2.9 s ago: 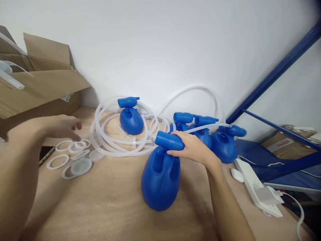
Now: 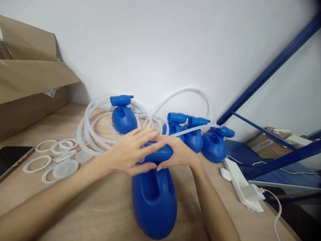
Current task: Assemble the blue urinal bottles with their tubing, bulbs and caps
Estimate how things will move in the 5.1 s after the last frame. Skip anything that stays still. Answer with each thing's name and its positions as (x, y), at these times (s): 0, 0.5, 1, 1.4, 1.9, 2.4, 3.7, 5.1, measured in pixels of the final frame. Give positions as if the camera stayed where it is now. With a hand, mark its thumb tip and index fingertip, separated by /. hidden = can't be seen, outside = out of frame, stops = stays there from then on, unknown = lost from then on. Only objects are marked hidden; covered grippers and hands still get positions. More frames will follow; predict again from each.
blue urinal bottle: (154, 199) (154, 201) (164, 182) (164, 179) (166, 186) (168, 187) (167, 184) (164, 184)
blue funnel bulb: (158, 153) (152, 152) (160, 153) (159, 154) (163, 161) (165, 169) (168, 176) (162, 159)
white plastic ring: hidden (139, 155) (157, 167) (157, 169) (166, 179) (169, 184) (174, 195) (164, 177)
white plastic ring: hidden hidden (101, 133) (140, 142) (141, 154) hidden hidden (135, 157)
right hand: (155, 170)/(147, 140) (142, 175)/(149, 139) (171, 163)/(155, 151) (165, 166)/(161, 139) (169, 175)/(161, 143) (171, 180)/(161, 144) (167, 181)/(156, 146) (163, 174)/(157, 139)

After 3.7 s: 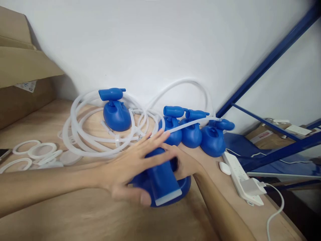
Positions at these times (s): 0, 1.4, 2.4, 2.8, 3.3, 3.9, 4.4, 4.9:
blue urinal bottle: (160, 186) (158, 185) (160, 178) (160, 180) (161, 173) (162, 171) (161, 171) (160, 174)
blue funnel bulb: (162, 175) (155, 157) (158, 152) (158, 155) (177, 143) (178, 132) (177, 131) (171, 136)
white plastic ring: (169, 197) (158, 177) (159, 168) (159, 174) (195, 141) (193, 128) (193, 126) (186, 129)
white plastic ring: hidden (126, 156) (132, 149) (134, 149) (135, 150) hidden hidden hidden
white corrugated hose with cap: (100, 130) (97, 134) (82, 122) (83, 123) (92, 125) (102, 124) (98, 129) (93, 127)
left hand: (149, 206)/(174, 151) (113, 128)/(112, 118) (129, 161)/(131, 147) (127, 156)/(132, 144) (142, 159)/(140, 140) (148, 159)/(140, 142) (152, 147)/(134, 145) (136, 166)/(143, 141)
right hand: (162, 181)/(149, 143) (157, 173)/(150, 136) (158, 169)/(155, 132) (156, 169)/(154, 134) (181, 158)/(163, 129) (180, 133)/(165, 123) (181, 132)/(165, 122) (178, 134)/(161, 132)

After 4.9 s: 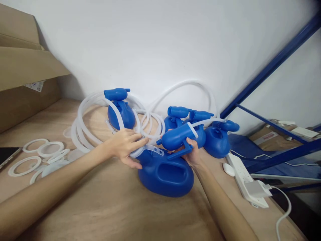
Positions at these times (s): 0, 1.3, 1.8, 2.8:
left hand: (142, 166)/(148, 141) (156, 160)/(151, 153) (151, 154)/(154, 154) (151, 155)/(150, 156)
right hand: (184, 135)/(166, 133) (182, 138)/(183, 150) (179, 140)/(177, 145) (182, 139)/(180, 150)

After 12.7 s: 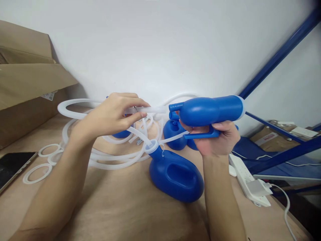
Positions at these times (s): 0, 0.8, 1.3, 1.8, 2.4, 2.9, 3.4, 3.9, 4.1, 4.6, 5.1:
blue funnel bulb: (210, 110) (205, 109) (196, 121) (202, 119) (208, 117) (210, 125) (230, 140) (230, 141) (230, 141) (210, 130) (222, 135)
white plastic ring: (242, 107) (237, 105) (218, 99) (228, 106) (243, 114) (249, 129) (283, 148) (282, 147) (282, 146) (244, 128) (266, 136)
white corrugated hose with cap: (105, 131) (106, 130) (106, 129) (105, 130) (104, 130) (103, 129) (102, 129) (98, 140) (94, 136) (99, 123) (87, 139)
left hand: (150, 112)/(151, 111) (152, 111)/(152, 109) (156, 112)/(155, 111) (158, 113)/(155, 113) (161, 116)/(161, 112) (160, 125)/(160, 127) (169, 136)/(157, 145) (182, 148)/(152, 149) (185, 145)/(157, 150) (180, 132)/(161, 130) (175, 140)/(169, 150)
right hand: (208, 119)/(204, 94) (192, 125)/(237, 98) (204, 119)/(208, 110) unknown

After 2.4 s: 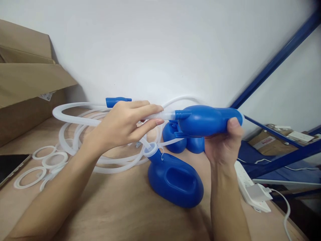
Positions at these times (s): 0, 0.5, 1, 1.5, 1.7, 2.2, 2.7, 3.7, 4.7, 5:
blue funnel bulb: (208, 121) (210, 130) (231, 145) (231, 146) (231, 146) (211, 134) (223, 139) (220, 136) (238, 121) (246, 126)
white plastic ring: (243, 118) (251, 135) (286, 155) (285, 153) (285, 153) (245, 133) (268, 141) (260, 141) (277, 134) (299, 140)
white corrugated hose with cap: (103, 133) (102, 132) (101, 132) (95, 144) (92, 140) (97, 126) (85, 142) (89, 142) (94, 118) (104, 121)
left hand: (161, 119)/(161, 115) (161, 129)/(160, 131) (169, 140)/(157, 149) (183, 153)/(151, 153) (186, 150)/(157, 154) (180, 136)/(161, 133) (175, 144)/(169, 155) (181, 137)/(166, 149) (177, 120)/(170, 130) (165, 114)/(164, 108)
right hand: (229, 117)/(218, 119) (213, 143)/(231, 122) (204, 157)/(248, 140) unknown

